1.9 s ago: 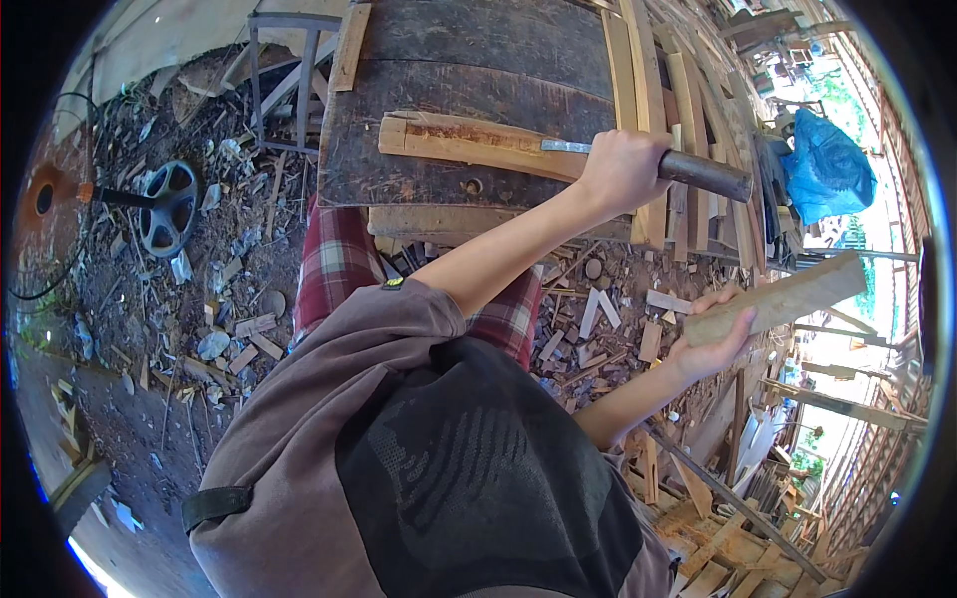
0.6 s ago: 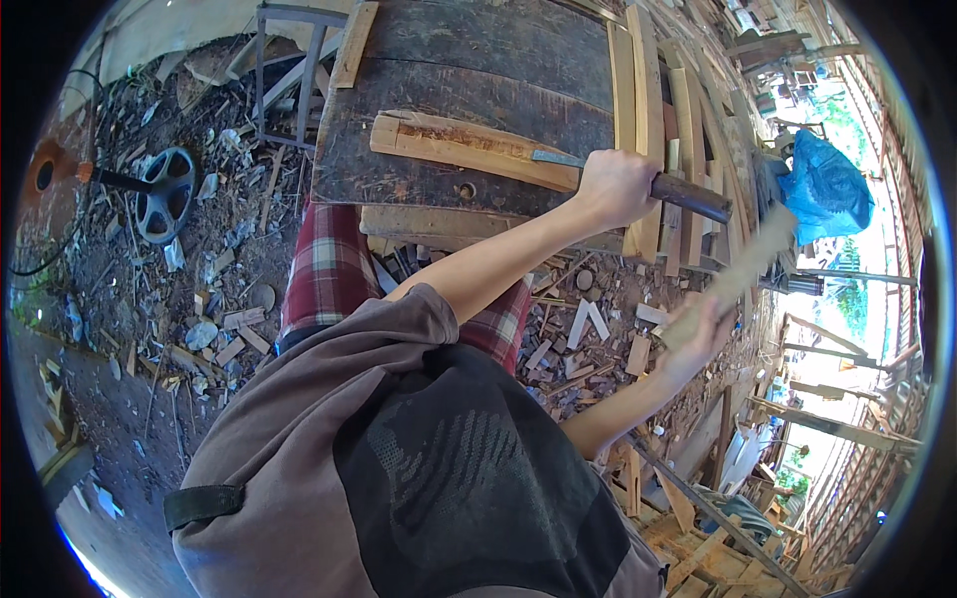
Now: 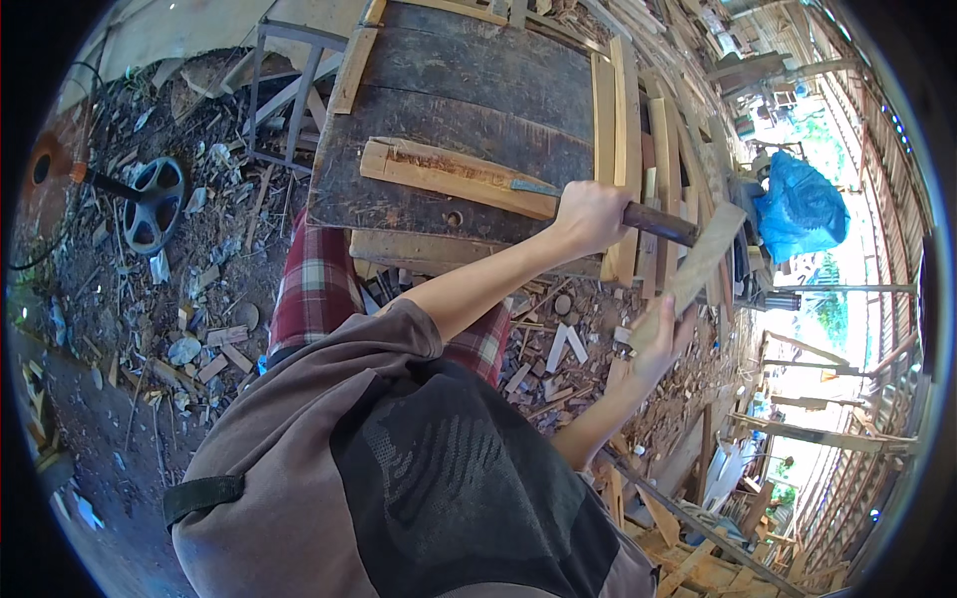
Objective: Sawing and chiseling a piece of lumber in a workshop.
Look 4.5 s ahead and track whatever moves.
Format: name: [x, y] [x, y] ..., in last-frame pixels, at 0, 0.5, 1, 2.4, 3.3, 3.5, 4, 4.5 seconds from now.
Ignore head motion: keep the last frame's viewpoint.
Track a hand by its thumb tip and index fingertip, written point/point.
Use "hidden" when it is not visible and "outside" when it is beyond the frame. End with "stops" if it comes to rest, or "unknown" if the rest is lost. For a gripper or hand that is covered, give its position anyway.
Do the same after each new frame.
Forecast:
chisel with dark handle: [616, 211] [612, 213] [610, 217] [634, 202] [625, 206] [620, 207] [620, 218] [605, 218]
wooden stick mallet: [689, 278] [730, 315] [682, 289] [714, 274] [712, 288] [731, 310] [687, 285] [707, 310]
left hand: [621, 221]/[617, 215] [619, 222]/[611, 216] [618, 232]/[613, 223] [654, 217]/[648, 200] [648, 220]/[639, 207] [646, 224]/[638, 212] [639, 230]/[634, 220] [627, 231]/[619, 223]
right hand: [677, 301]/[690, 288] [695, 312]/[695, 291] [668, 307]/[669, 291] [711, 307]/[719, 293] [702, 315]/[700, 291] [717, 329]/[709, 297] [688, 313]/[680, 289] [693, 330]/[689, 305]

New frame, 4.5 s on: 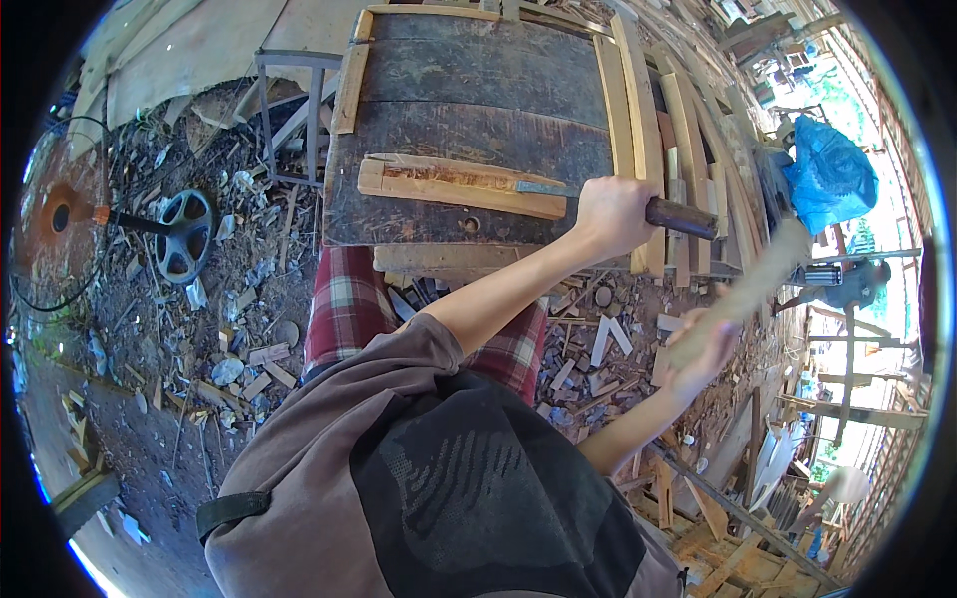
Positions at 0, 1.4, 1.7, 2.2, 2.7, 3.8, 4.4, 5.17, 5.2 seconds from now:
chisel with dark handle: [628, 206] [626, 213] [620, 210] [625, 217] [627, 213] [623, 210] [618, 212] [602, 204] [603, 205]
wooden stick mallet: [743, 296] [737, 302] [706, 294] [753, 327] [697, 278] [695, 286] [696, 279] [694, 275] [704, 279]
left hand: [653, 218]/[643, 211] [651, 230]/[643, 221] [648, 225]/[639, 219] [647, 232]/[639, 227] [648, 226]/[643, 222] [644, 224]/[642, 219] [635, 226]/[632, 220] [620, 217]/[616, 209] [623, 217]/[618, 208]
right hand: [729, 320]/[724, 292] [716, 320]/[717, 296] [702, 313]/[695, 289] [736, 328]/[731, 299] [685, 295]/[686, 278] [693, 307]/[694, 290] [699, 305]/[704, 286] [693, 302]/[700, 286] [701, 304]/[707, 289]

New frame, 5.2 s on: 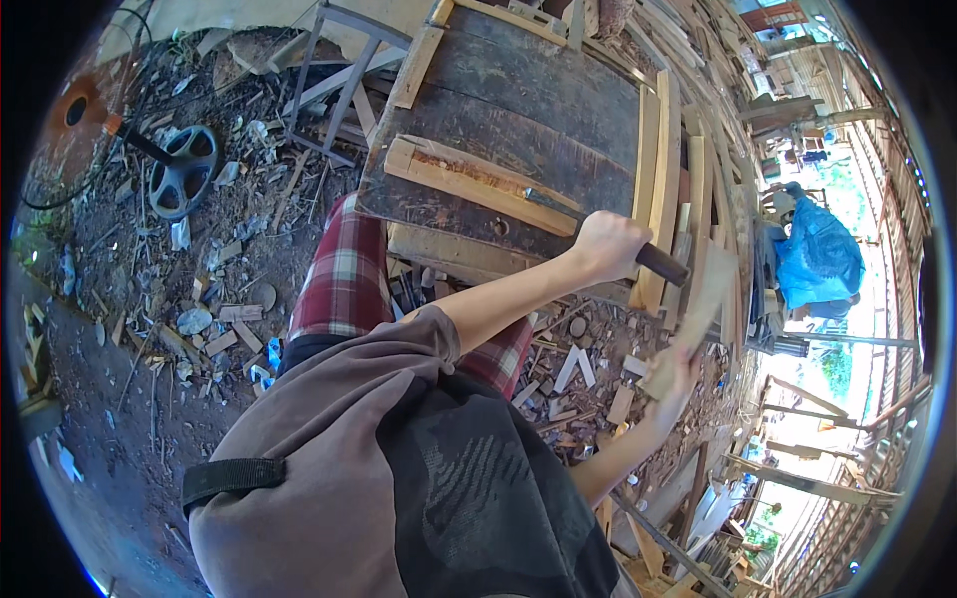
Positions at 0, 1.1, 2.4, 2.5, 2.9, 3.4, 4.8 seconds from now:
chisel with dark handle: [618, 241] [648, 230] [634, 238] [636, 237] [629, 238] stops
wooden stick mallet: [692, 326] [724, 357] [694, 321] [727, 350] [734, 361] [707, 332] [745, 368]
left hand: [633, 255]/[631, 247] [668, 242]/[665, 232] [655, 253]/[647, 245] [656, 251]/[648, 243] [650, 252]/[644, 245] stops
right hand: [687, 347]/[691, 335] [710, 374]/[716, 363] [681, 340]/[702, 335] [702, 357]/[717, 350] [714, 355]/[725, 343] [689, 348]/[706, 333] [725, 356]/[726, 341]

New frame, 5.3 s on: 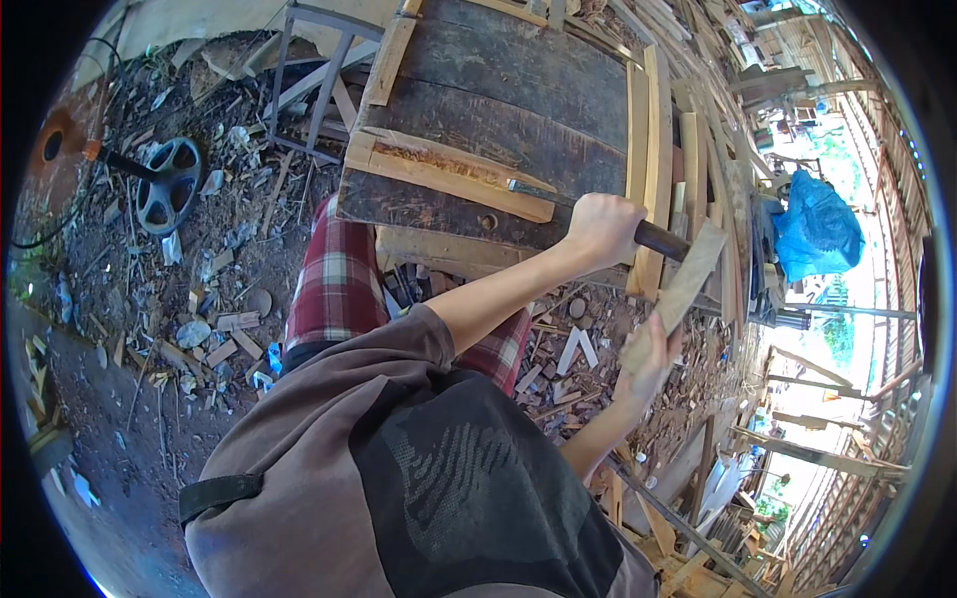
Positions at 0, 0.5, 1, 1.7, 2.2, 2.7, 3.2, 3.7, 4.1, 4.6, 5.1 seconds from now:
chisel with dark handle: [613, 220] [615, 224] [617, 223] [607, 223] [608, 222] [632, 209] [596, 119] [584, 97] [591, 117] [604, 120] [595, 119]
wooden stick mallet: [676, 296] [734, 342] [723, 361] [730, 348] [727, 354] [717, 357] [718, 354] [770, 266] [715, 111] [777, 108] [779, 111]
left hand: [635, 242]/[633, 237] [635, 239]/[631, 233] [636, 239]/[631, 234] [624, 236]/[621, 233] [629, 239]/[625, 233] [657, 224]/[647, 204] [615, 122]/[598, 99] [615, 101]/[595, 79] [621, 112]/[607, 91] [626, 119]/[614, 97] [622, 120]/[610, 98]
right hand: [674, 325]/[684, 310] [709, 349]/[713, 330] [704, 348]/[707, 329] [693, 342]/[690, 318] [721, 362]/[721, 336] [707, 373]/[708, 342] [709, 372]/[706, 338] [751, 308]/[768, 280] [737, 141]/[748, 121] [762, 132]/[753, 133] [767, 139]/[757, 131]

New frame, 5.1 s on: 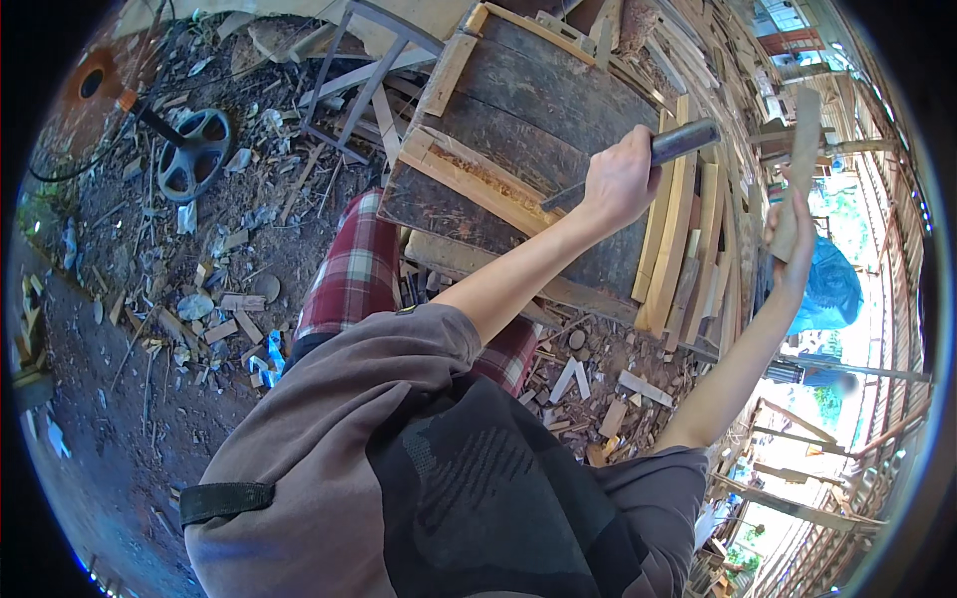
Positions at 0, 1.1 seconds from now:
wooden stick mallet: [797, 173] [728, 170]
right hand: [782, 198]/[775, 190] [748, 186]/[740, 176]

